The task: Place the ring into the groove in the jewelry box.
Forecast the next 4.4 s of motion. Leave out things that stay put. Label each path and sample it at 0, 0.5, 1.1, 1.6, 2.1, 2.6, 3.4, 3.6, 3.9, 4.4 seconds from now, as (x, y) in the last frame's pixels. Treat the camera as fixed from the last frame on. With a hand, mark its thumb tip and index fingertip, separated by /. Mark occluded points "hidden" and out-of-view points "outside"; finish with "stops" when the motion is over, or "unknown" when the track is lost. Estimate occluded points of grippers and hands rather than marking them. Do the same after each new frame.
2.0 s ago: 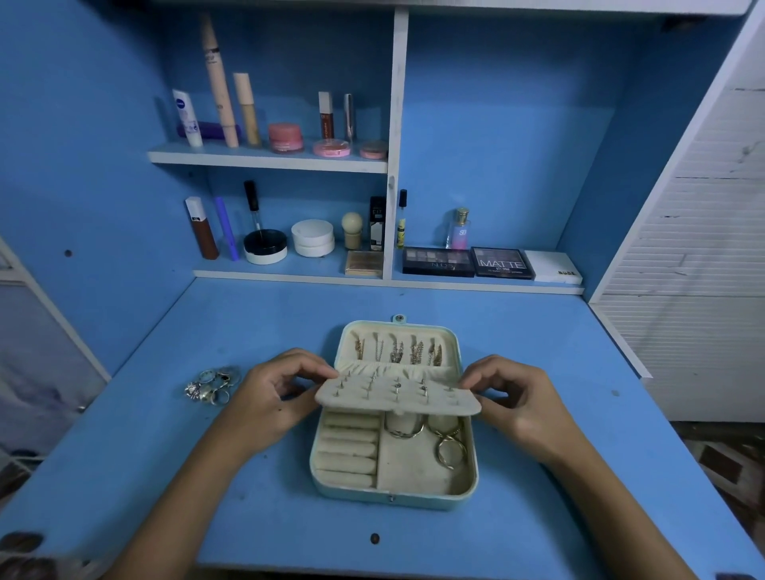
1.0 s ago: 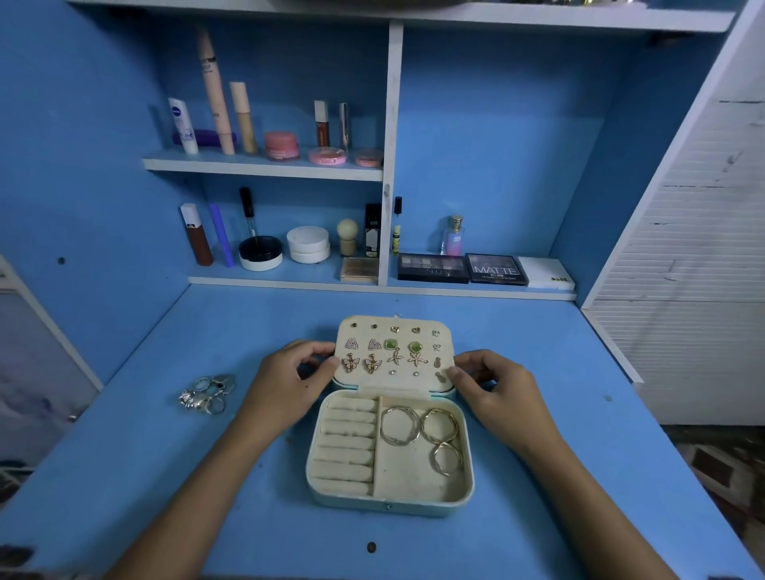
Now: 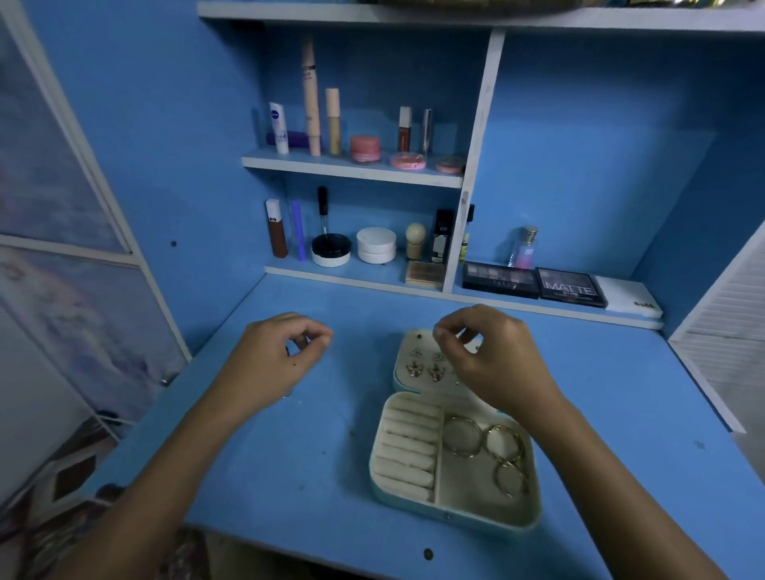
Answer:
ornate silver ring: (263, 380) (263, 380) (260, 380) (252, 375) (274, 358) (364, 370) (397, 408) (396, 409) hidden hidden
decorated silver ring: hidden hidden (287, 387) (296, 377) (351, 349) (418, 360) (439, 402) (431, 405) (425, 413) hidden
left hand: (325, 341)/(333, 343) (254, 367)/(260, 364) (259, 383)/(263, 372) (251, 379)/(261, 369) (286, 362)/(277, 355) (365, 385)/(376, 362) (406, 421)/(406, 409) (404, 416)/(405, 410) (401, 411)/(405, 411) (402, 410)/(405, 411)
right hand: (440, 333)/(436, 336) (328, 348)/(325, 352) (287, 387)/(284, 386) (305, 373)/(304, 377) (355, 343)/(345, 342) (424, 368)/(411, 352) (435, 410)/(430, 393) (431, 411)/(424, 396) (423, 417)/(424, 410) (422, 420)/(427, 422)

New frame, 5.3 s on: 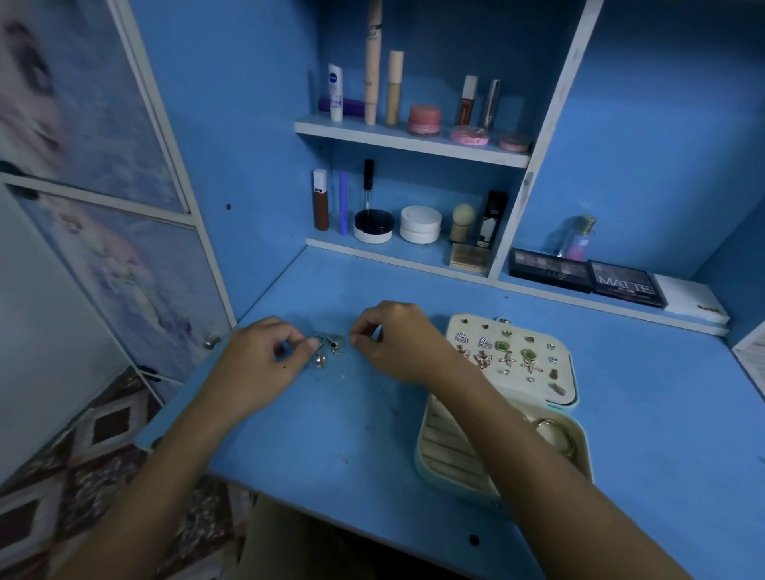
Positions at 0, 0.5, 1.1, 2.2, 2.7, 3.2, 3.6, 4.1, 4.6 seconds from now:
ring with black stone: (319, 360) (341, 349) (368, 335) (442, 406) (445, 416) stops
wide silver ring: (335, 344) (329, 343) (418, 323) (490, 379) (488, 389) (483, 410) (474, 419) (476, 422) (471, 426)
left hand: (315, 342)/(305, 359) (325, 353)/(317, 366) (373, 341)/(368, 348) (446, 417)/(457, 406) (451, 418)/(460, 414) stops
right hand: (356, 334)/(355, 339) (335, 341)/(336, 341) (415, 326)/(413, 320) (485, 388)/(481, 371) (487, 397)/(481, 375) (476, 416)/(469, 392) (469, 428)/(464, 406) (463, 427)/(466, 413) (464, 419)/(468, 413)

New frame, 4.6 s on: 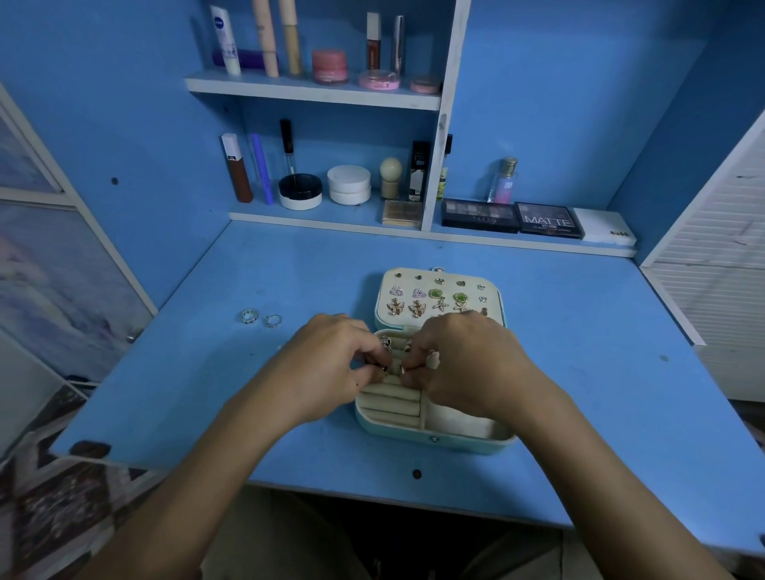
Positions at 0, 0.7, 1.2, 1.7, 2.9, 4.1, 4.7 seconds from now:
slim patterned silver ring: (249, 317) (248, 317) (247, 317) (248, 315) (370, 353) (383, 393) hidden
thin silver ring: (273, 321) hidden hidden hidden (397, 329) (410, 343) (405, 367)
left hand: (384, 366)/(393, 363) (304, 325)/(309, 322) (246, 327)/(251, 316) (246, 323)/(249, 320) (371, 363)/(368, 368) (384, 392)/(378, 397) (384, 392)/(385, 397)
right hand: (399, 366)/(404, 360) (355, 311)/(354, 319) (265, 319)/(271, 326) (279, 313)/(280, 314) (400, 324)/(401, 328) (416, 346)/(414, 346) (413, 366)/(407, 361)

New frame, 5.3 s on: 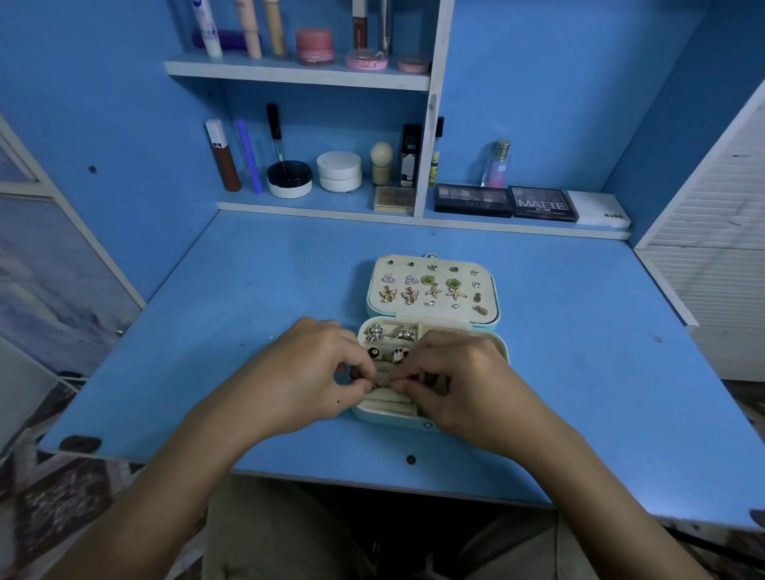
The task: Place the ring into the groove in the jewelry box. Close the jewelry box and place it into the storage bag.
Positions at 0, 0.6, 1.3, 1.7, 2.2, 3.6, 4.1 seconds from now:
turquoise jewelry box: (430, 346) (430, 346) (430, 346) (432, 345) (432, 307) (436, 327) (438, 328)
left hand: (371, 384)/(376, 388) (374, 381)/(378, 382) (374, 275)/(372, 262) (371, 283)/(375, 272) (374, 254)/(378, 235) (352, 332)/(374, 308) (394, 372)/(398, 307)
right hand: (395, 382)/(391, 379) (397, 383)/(390, 384) (507, 289)/(503, 284) (501, 302)/(487, 308) (492, 262)/(492, 253) (522, 340)/(502, 314) (500, 376)/(484, 320)

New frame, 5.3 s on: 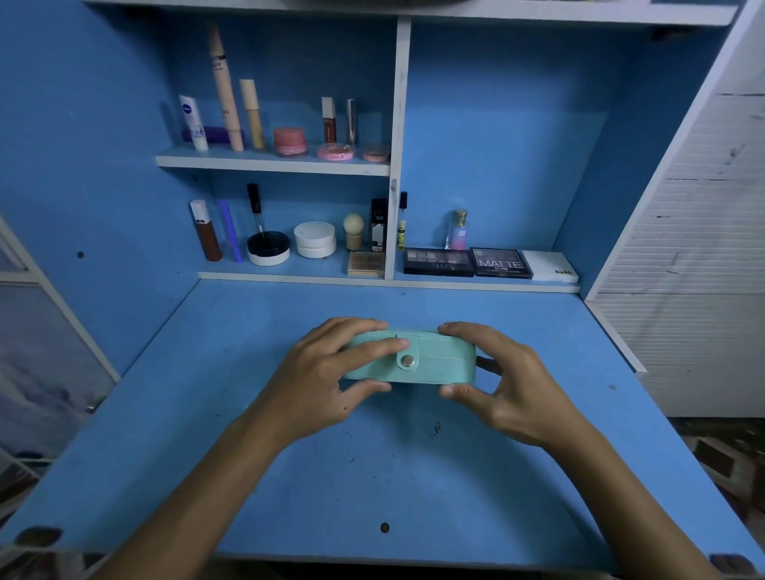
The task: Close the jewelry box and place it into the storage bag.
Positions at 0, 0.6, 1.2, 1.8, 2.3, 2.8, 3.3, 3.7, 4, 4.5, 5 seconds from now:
turquoise jewelry box: (409, 358) (411, 359) (401, 411) stops
beige tote bag: hidden hidden hidden hidden outside outside outside outside outside outside (413, 192)
left hand: (386, 379)/(399, 337) (387, 377)/(406, 356) (374, 462)/(384, 421) (379, 371)/(387, 354) (375, 163)/(382, 110) outside outside outside outside (285, 11)/outside (336, 255)/(294, 191)
right hand: (444, 386)/(442, 329) (444, 387)/(443, 331) (438, 467)/(438, 419) (449, 380)/(444, 364) (481, 155)/(485, 120) outside outside outside outside (550, 54)/outside (491, 265)/(523, 222)

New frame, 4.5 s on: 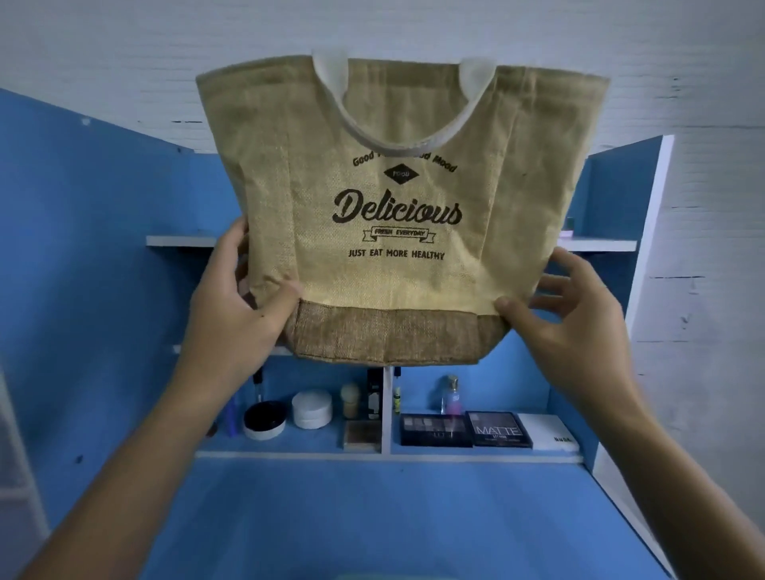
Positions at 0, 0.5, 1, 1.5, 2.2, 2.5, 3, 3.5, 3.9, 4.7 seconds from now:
turquoise jewelry box: (400, 576) (400, 576) (400, 576) (400, 576) outside outside outside (412, 457) (410, 345) (383, 454)
beige tote bag: (398, 213) (403, 391) (396, 459) (396, 467) (396, 467) (396, 467) (396, 467) (395, 492) (400, 468) (400, 501)
left hand: (301, 279)/(260, 211) (332, 450)/(295, 387) (328, 519)/(292, 460) (325, 576)/(327, 543) outside outside (350, 532)/(359, 526) (325, 397)/(325, 369) (340, 402)/(332, 372) (347, 504)/(349, 497)
right hand: (500, 300)/(534, 245) (485, 455)/(508, 410) (478, 525)/(499, 481) (484, 553)/(496, 511) outside outside outside/(415, 540) (440, 494)/(441, 407) (428, 372)/(445, 309) (395, 460)/(401, 410)

